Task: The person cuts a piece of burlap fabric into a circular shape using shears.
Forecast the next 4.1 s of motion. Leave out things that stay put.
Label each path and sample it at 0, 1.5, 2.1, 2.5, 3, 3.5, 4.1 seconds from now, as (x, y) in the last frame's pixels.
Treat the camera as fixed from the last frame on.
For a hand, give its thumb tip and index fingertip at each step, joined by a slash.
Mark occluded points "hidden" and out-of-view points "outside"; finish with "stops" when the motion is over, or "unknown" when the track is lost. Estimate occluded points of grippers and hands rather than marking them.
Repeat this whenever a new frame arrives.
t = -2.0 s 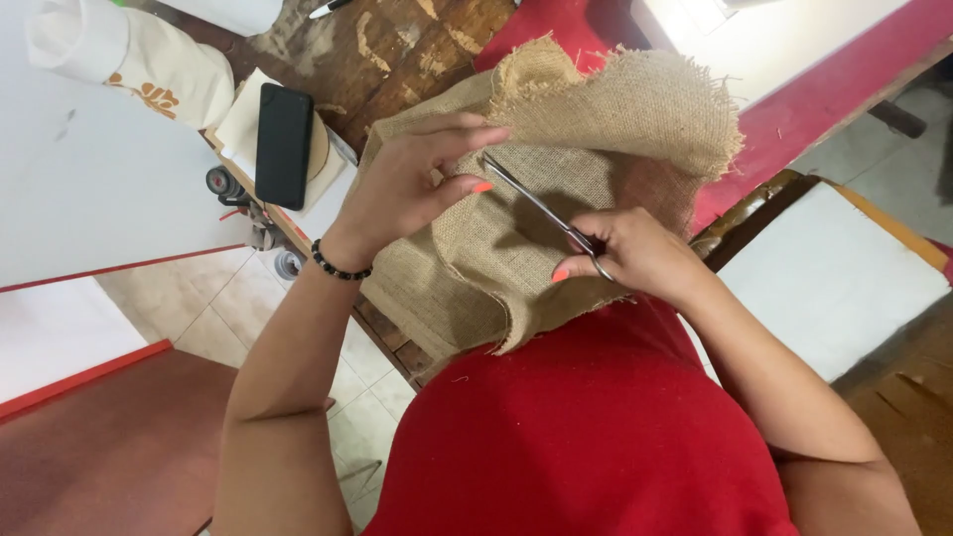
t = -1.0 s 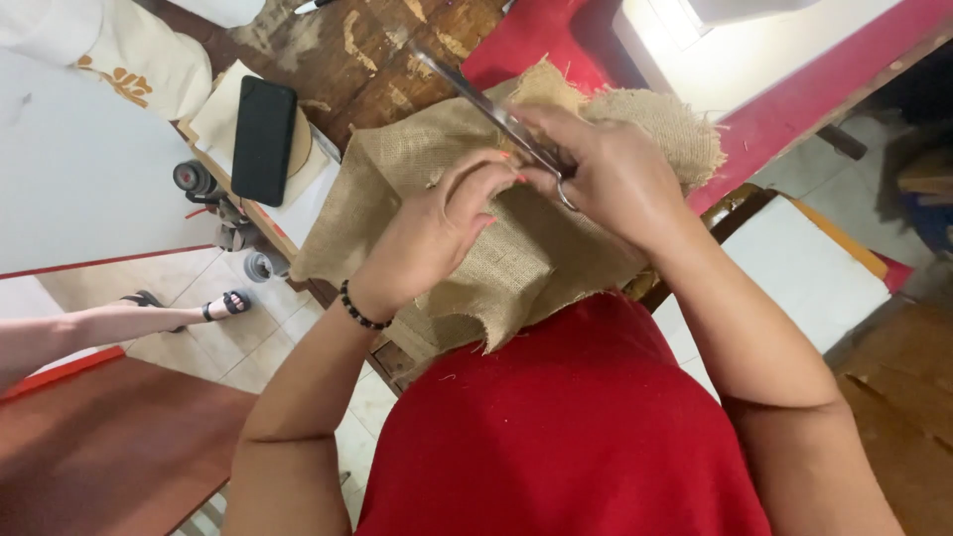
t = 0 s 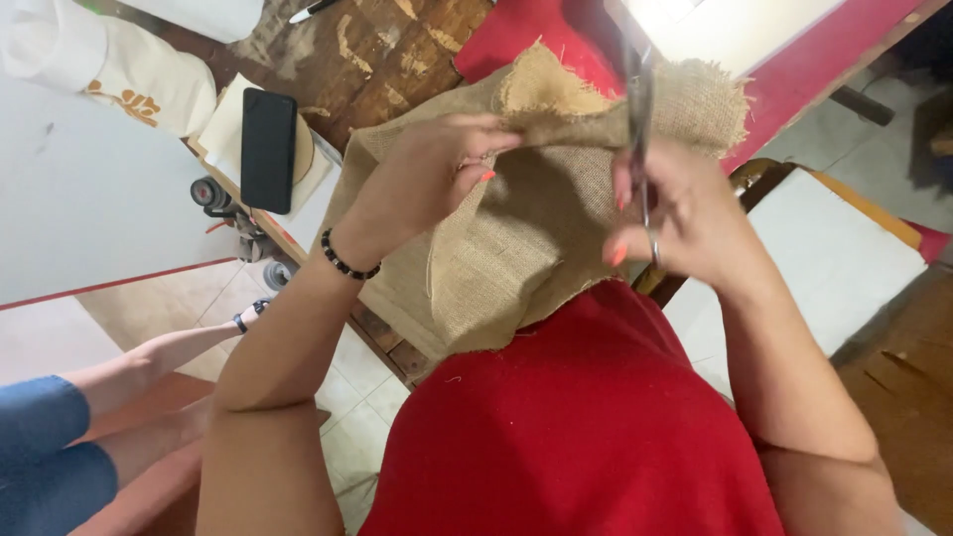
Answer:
tan burlap fabric: (524, 201) (527, 200) (504, 217) (505, 219) (531, 205) (528, 196) (523, 194)
metal shears: (642, 149) (558, 221) (556, 104) (652, 107) (735, 76) (558, 202) (558, 202)
left hand: (486, 165)/(519, 137) (480, 170)/(516, 145) (481, 193)/(509, 144) (486, 189)/(481, 174) (488, 130)/(540, 124) (483, 127)/(535, 105) (481, 130)/(530, 105)
right hand: (596, 266)/(615, 197) (554, 272)/(590, 260) (564, 163)/(583, 154) (607, 153)/(617, 138) (658, 156)/(677, 115) (556, 263)/(577, 243) (552, 258)/(580, 239)

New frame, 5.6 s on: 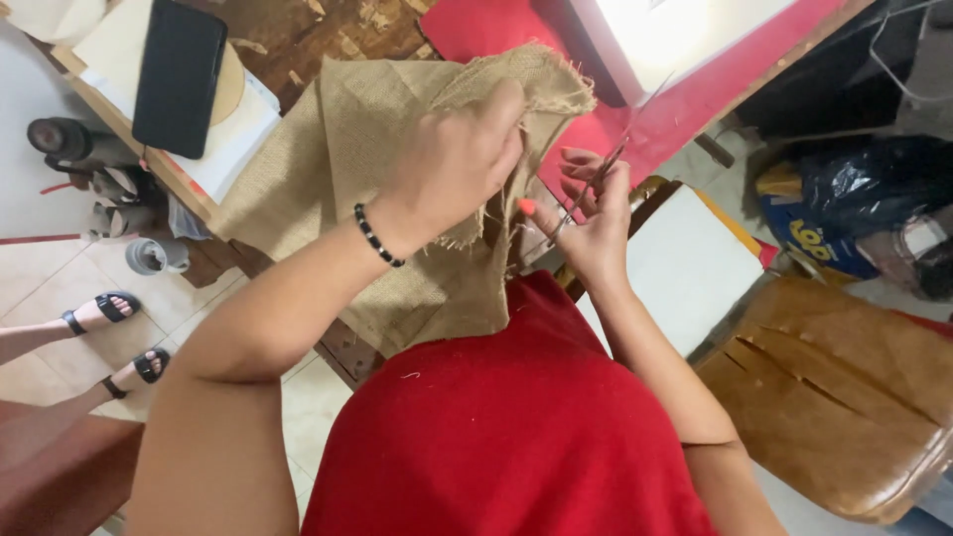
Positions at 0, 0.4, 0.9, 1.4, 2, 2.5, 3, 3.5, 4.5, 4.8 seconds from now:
tan burlap fabric: (424, 194) (410, 179) (463, 176) (462, 158) (485, 152) (492, 140) (492, 140) (493, 138) stops
metal shears: (608, 164) (626, 60) (449, 6) (693, 94) (602, 243) (594, 227) (596, 226) (597, 223) (617, 141) (640, 130)
left hand: (520, 128)/(513, 120) (428, 127)/(426, 117) (613, 212)/(589, 230) (575, 154)/(572, 149) (591, 167)/(594, 160) (588, 167)/(590, 164) (587, 167)/(590, 164) (588, 163)/(593, 163) (604, 173)/(596, 160) (588, 169)/(589, 159)
right hand: (526, 202)/(577, 176) (535, 87)/(593, 49) (480, 54)/(464, 67) (605, 184)/(645, 115) (580, 294)/(610, 282) (573, 269)/(608, 266) (573, 264)/(608, 263) (578, 257)/(614, 258) (605, 154)/(617, 151) (624, 142)/(629, 140)

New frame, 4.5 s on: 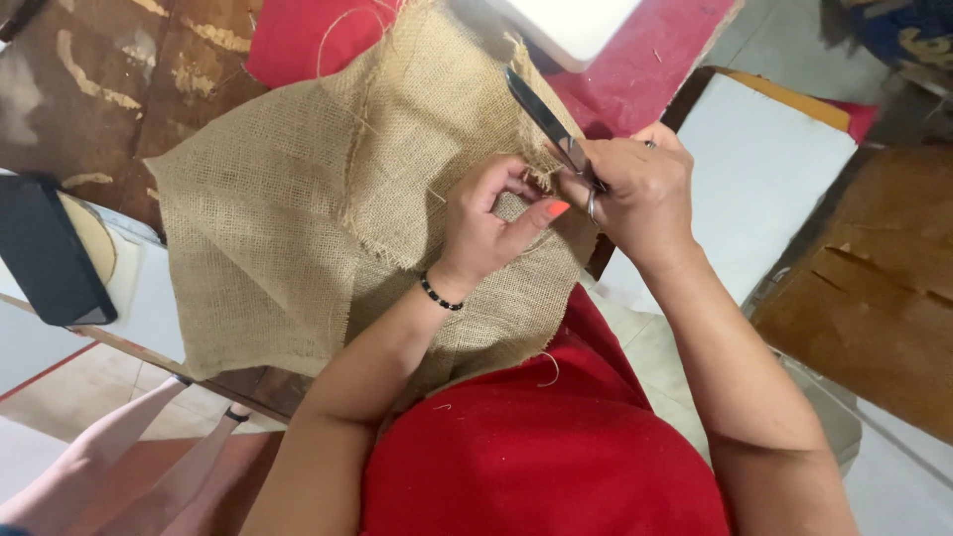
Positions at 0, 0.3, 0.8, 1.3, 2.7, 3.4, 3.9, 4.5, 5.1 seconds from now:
tan burlap fabric: (384, 201) (382, 199) (387, 199) (386, 198) (386, 196) (390, 198) (390, 202) (385, 214) (390, 224)
metal shears: (563, 140) (588, 121) (591, 131) (597, 249) (582, 217) (582, 224) (573, 220) (577, 233) (576, 241)
left hand: (553, 199)/(541, 177) (538, 185)/(534, 173) (539, 166)/(532, 140) (547, 180)/(539, 144) (546, 195)/(549, 169) (545, 207)/(547, 166) (549, 223)/(552, 192) (530, 210)/(532, 171) (543, 232)/(540, 210)
right hand: (552, 164)/(566, 156) (570, 145)/(576, 142) (564, 160)/(575, 156) (571, 313)/(612, 293) (550, 275)/(604, 261) (550, 286)/(602, 267) (542, 278)/(596, 267) (551, 301)/(606, 289) (542, 302)/(602, 302)

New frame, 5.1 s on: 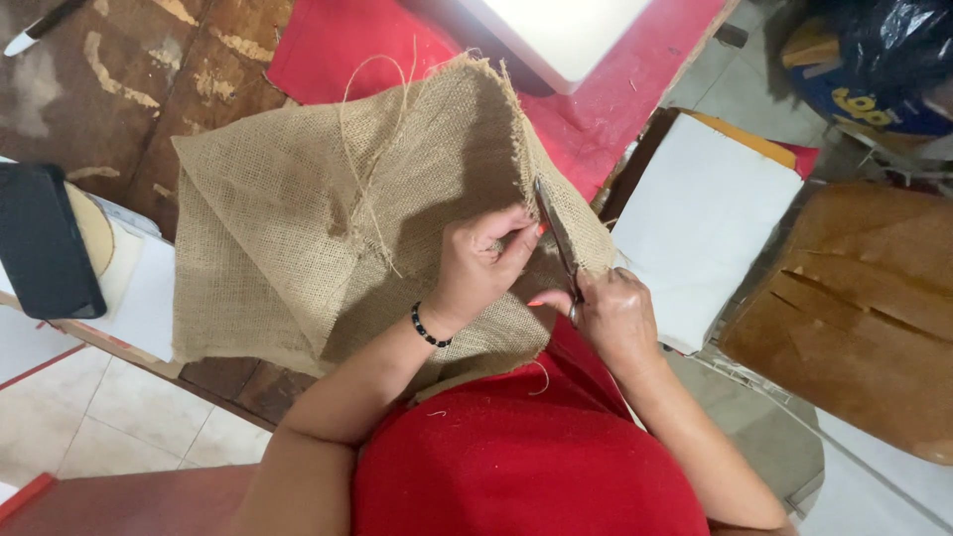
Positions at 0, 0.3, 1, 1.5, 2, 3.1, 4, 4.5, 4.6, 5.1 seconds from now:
tan burlap fabric: (395, 220) (398, 219) (403, 227) (394, 231) (383, 243) (381, 251) (382, 251) stops
metal shears: (563, 246) (567, 260) (580, 256) (566, 246) (561, 258) (554, 260) (555, 269) (550, 284) (547, 278) (541, 274)
left hand: (535, 232)/(533, 212) (536, 226)/(543, 189) (552, 105)/(536, 138) (527, 218)/(530, 191) (533, 247)/(534, 242) (496, 209)/(504, 213) (469, 220)/(475, 223) (476, 231)/(480, 238) (476, 243)/(481, 248) (479, 255)/(484, 251)
right hand: (531, 302)/(586, 303) (539, 325)/(584, 296) (562, 323)/(616, 299) (543, 316)/(599, 297) (524, 306)/(580, 288) (514, 308)/(566, 286) (524, 338)/(565, 289) (532, 341)/(569, 308) (529, 338)/(565, 298) (533, 325)/(580, 302)

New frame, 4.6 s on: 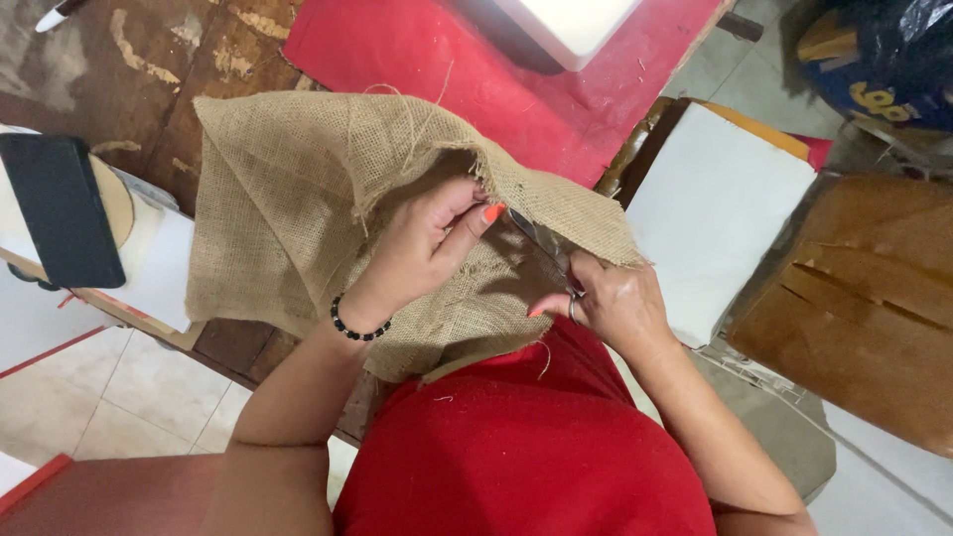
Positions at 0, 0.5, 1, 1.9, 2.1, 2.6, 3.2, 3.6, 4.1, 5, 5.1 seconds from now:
tan burlap fabric: (396, 223) (393, 225) (389, 225) (386, 224) (386, 225) (388, 229) (386, 226) (387, 229) (379, 226) (370, 234) (364, 234)
metal shears: (554, 256) (548, 253) (551, 264) (554, 278) (577, 282) (555, 265) (555, 264) (550, 268) (540, 270) (533, 287) (537, 287)
left hand: (484, 211)/(488, 217) (487, 223)/(492, 220) (480, 204)/(451, 246) (472, 222)/(472, 248) (472, 224)/(467, 249) (477, 244)/(475, 267) (479, 249)/(477, 272) (494, 254)/(488, 277) (439, 217)/(434, 258) (440, 267)/(436, 292) (442, 269)/(436, 297)
right hand: (535, 315)/(572, 277) (540, 303)/(586, 281) (538, 308)/(582, 291) (546, 327)/(584, 289) (569, 338)/(606, 301) (542, 318)/(587, 284) (542, 314)/(590, 281) (534, 328)/(573, 282) (537, 313)/(570, 269) (543, 355)/(563, 316) (545, 350)/(571, 305)

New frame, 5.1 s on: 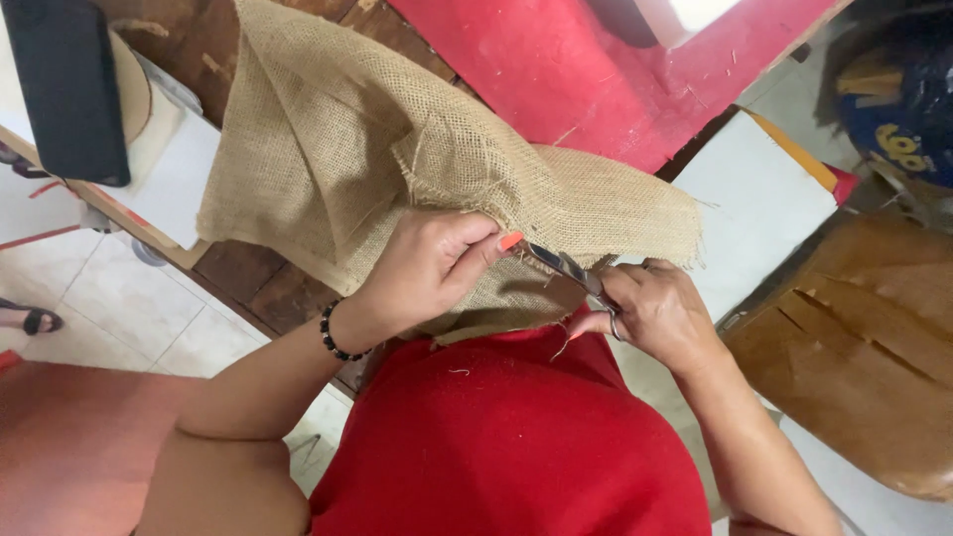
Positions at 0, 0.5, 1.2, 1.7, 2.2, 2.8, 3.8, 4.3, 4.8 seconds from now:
tan burlap fabric: (429, 182) (413, 187) (412, 198) (396, 215) (407, 216) (401, 217) (383, 224) (392, 219) (388, 215)
metal shears: (575, 271) (585, 281) (594, 290) (602, 286) (604, 287) (600, 291) (594, 291) (591, 292) (592, 277)
left hand: (505, 235)/(491, 264) (501, 248)/(496, 272) (517, 275)/(516, 291) (496, 279)/(493, 301) (501, 286)/(497, 295) (499, 290)/(503, 296) (465, 291)/(450, 317) (480, 296)/(480, 305) (482, 302)/(484, 299)
right hand: (572, 335)/(605, 295) (577, 340)/(614, 306) (588, 350)/(627, 317) (594, 345)/(638, 317) (610, 351)/(645, 299) (606, 363)/(643, 314) (604, 362)/(638, 308) (605, 368)/(648, 316) (605, 345)/(648, 300)

